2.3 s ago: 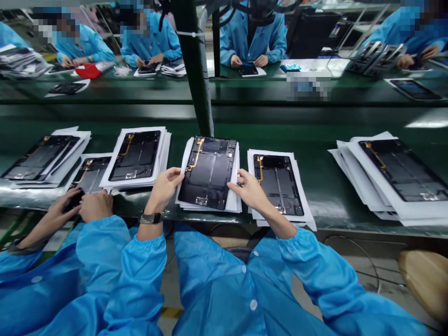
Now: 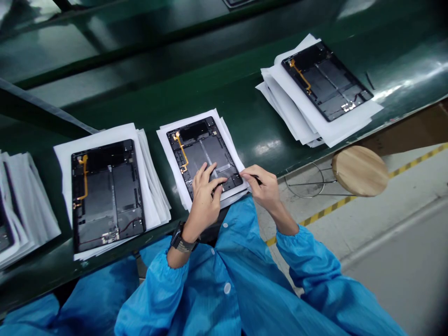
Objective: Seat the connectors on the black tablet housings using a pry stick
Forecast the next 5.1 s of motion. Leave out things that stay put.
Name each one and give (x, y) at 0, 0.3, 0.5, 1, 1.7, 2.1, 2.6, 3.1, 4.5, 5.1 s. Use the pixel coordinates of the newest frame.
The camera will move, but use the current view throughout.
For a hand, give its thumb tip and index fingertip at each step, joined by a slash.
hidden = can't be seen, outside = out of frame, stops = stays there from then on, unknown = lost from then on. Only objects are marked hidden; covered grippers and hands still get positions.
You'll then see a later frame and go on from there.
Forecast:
black pry stick: (252, 176) (251, 180) (252, 180) (250, 181) (240, 179) (241, 180) (240, 181) (247, 184) (240, 174) (240, 175)
left hand: (219, 186)/(228, 180) (217, 187)/(229, 185) (216, 187)/(228, 184) (217, 186)/(227, 183) (218, 186)/(228, 184) (218, 186)/(228, 182) (217, 188)/(230, 185) (213, 192)/(229, 187) (215, 189)/(220, 185) (230, 175)/(226, 152)
right hand: (245, 174)/(240, 177) (246, 178)/(240, 179) (247, 177)/(241, 179) (246, 178)/(240, 181) (242, 184)/(235, 182) (245, 184)/(237, 182) (243, 183)/(235, 182) (244, 182)/(237, 181) (234, 172)/(231, 181) (233, 172)/(232, 180)

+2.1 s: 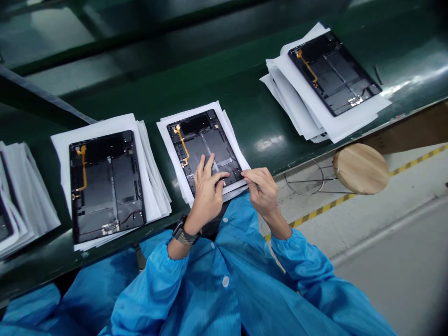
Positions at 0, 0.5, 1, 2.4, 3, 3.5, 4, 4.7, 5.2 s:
black pry stick: (244, 175) (243, 176) (249, 179) (243, 169) (242, 170) (241, 170) (242, 169) (243, 163) (248, 162)
left hand: (220, 181)/(230, 177) (219, 182)/(232, 180) (215, 186)/(231, 182) (216, 183)/(221, 180) (232, 170)/(228, 146) (231, 169)/(227, 145) (229, 169)/(227, 145) (226, 169)/(227, 146) (227, 173)/(227, 146)
right hand: (247, 179)/(240, 177) (245, 178)/(237, 176) (246, 177)/(239, 175) (236, 167)/(233, 175) (236, 167)/(234, 175) (235, 167)/(234, 175) (236, 166)/(235, 173) (237, 160)/(237, 166) (243, 157)/(242, 164)

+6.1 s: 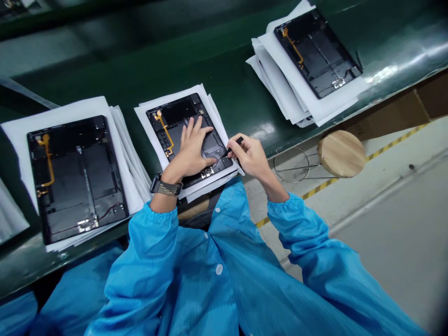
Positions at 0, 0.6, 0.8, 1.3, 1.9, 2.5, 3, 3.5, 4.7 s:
black pry stick: (234, 145) (229, 147) (231, 145) (233, 145) (242, 147) (206, 166) (205, 164) (196, 171) (184, 176)
left hand: (213, 161)/(214, 132) (214, 164)/(214, 132) (213, 164)/(214, 132) (213, 164)/(214, 133) (156, 194)/(159, 182) (173, 176)/(178, 177) (178, 182)/(181, 184) (179, 186)/(180, 184) (178, 184)/(168, 182)
right hand: (228, 141)/(229, 149) (224, 143)/(226, 150) (225, 142)/(226, 149) (228, 142)/(228, 149) (240, 139)/(237, 146) (200, 162)/(200, 168) (197, 160)/(197, 169) (191, 169)/(190, 176) (184, 179)/(187, 186)

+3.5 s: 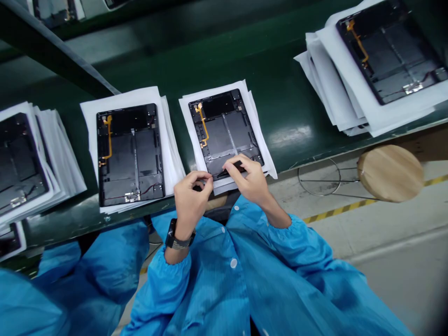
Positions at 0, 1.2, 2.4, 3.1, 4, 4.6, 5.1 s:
black pry stick: (231, 167) (217, 170) (229, 161) (235, 165) (240, 161) hidden hidden
left hand: (211, 179)/(212, 178) (211, 177)/(201, 173) (212, 176)/(208, 179) (212, 178)/(209, 180) (216, 184)/(215, 178) (214, 185)/(213, 178) (212, 185)/(210, 176)
right hand: (227, 164)/(224, 171) (216, 173)/(218, 180) (224, 164)/(224, 172) (230, 162)/(225, 168) (235, 159)/(231, 164) (221, 168)/(217, 174) (220, 168)/(217, 173)

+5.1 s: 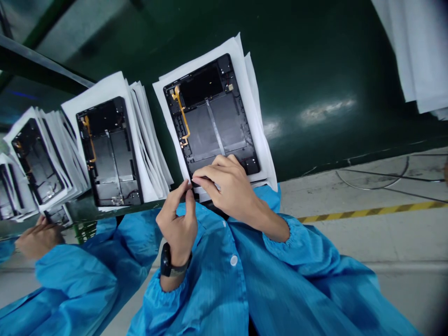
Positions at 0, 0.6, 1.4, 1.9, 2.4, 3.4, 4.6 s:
black pry stick: hidden hidden hidden (211, 172) (207, 173) (203, 174) (201, 173)
left hand: (191, 193)/(190, 182) (185, 192)/(191, 185) (188, 196)/(194, 181) (185, 195)/(189, 181) (190, 179)/(194, 189) (187, 196)/(190, 187) (183, 191)/(184, 179)
right hand: (194, 177)/(194, 181) (194, 177)/(195, 183) (194, 176)/(194, 181) (202, 171)/(199, 176) (200, 170)/(199, 175) (195, 171)/(195, 176) (194, 170)/(195, 176)

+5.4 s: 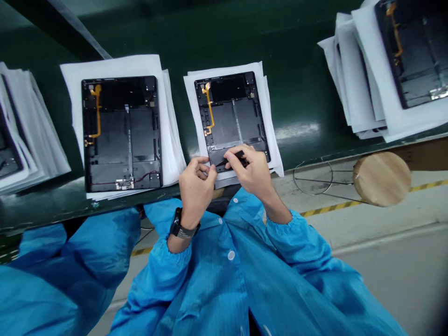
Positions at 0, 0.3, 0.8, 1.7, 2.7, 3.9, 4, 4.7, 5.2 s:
black tablet housing on white sheet: (231, 121) (231, 121) (231, 121) (231, 121) (240, 125) outside (19, 10) (114, 127) (134, 134)
black pry stick: (232, 158) (248, 154) (251, 155) (249, 163) (293, 142) (292, 138) (286, 140) (248, 148) (275, 144)
left hand: (214, 167)/(210, 162) (215, 166)/(210, 162) (220, 165)/(207, 156) (228, 163)/(209, 147) (213, 152)/(211, 149) outside outside (49, 157)/(55, 148) (78, 159)/(76, 153)
right hand: (227, 154)/(225, 161) (239, 151)/(237, 158) (245, 152)/(243, 157) (245, 161)/(240, 164) (303, 133)/(297, 139) (299, 132)/(294, 135) (289, 132)/(284, 135) (247, 140)/(248, 143) (272, 131)/(269, 136)

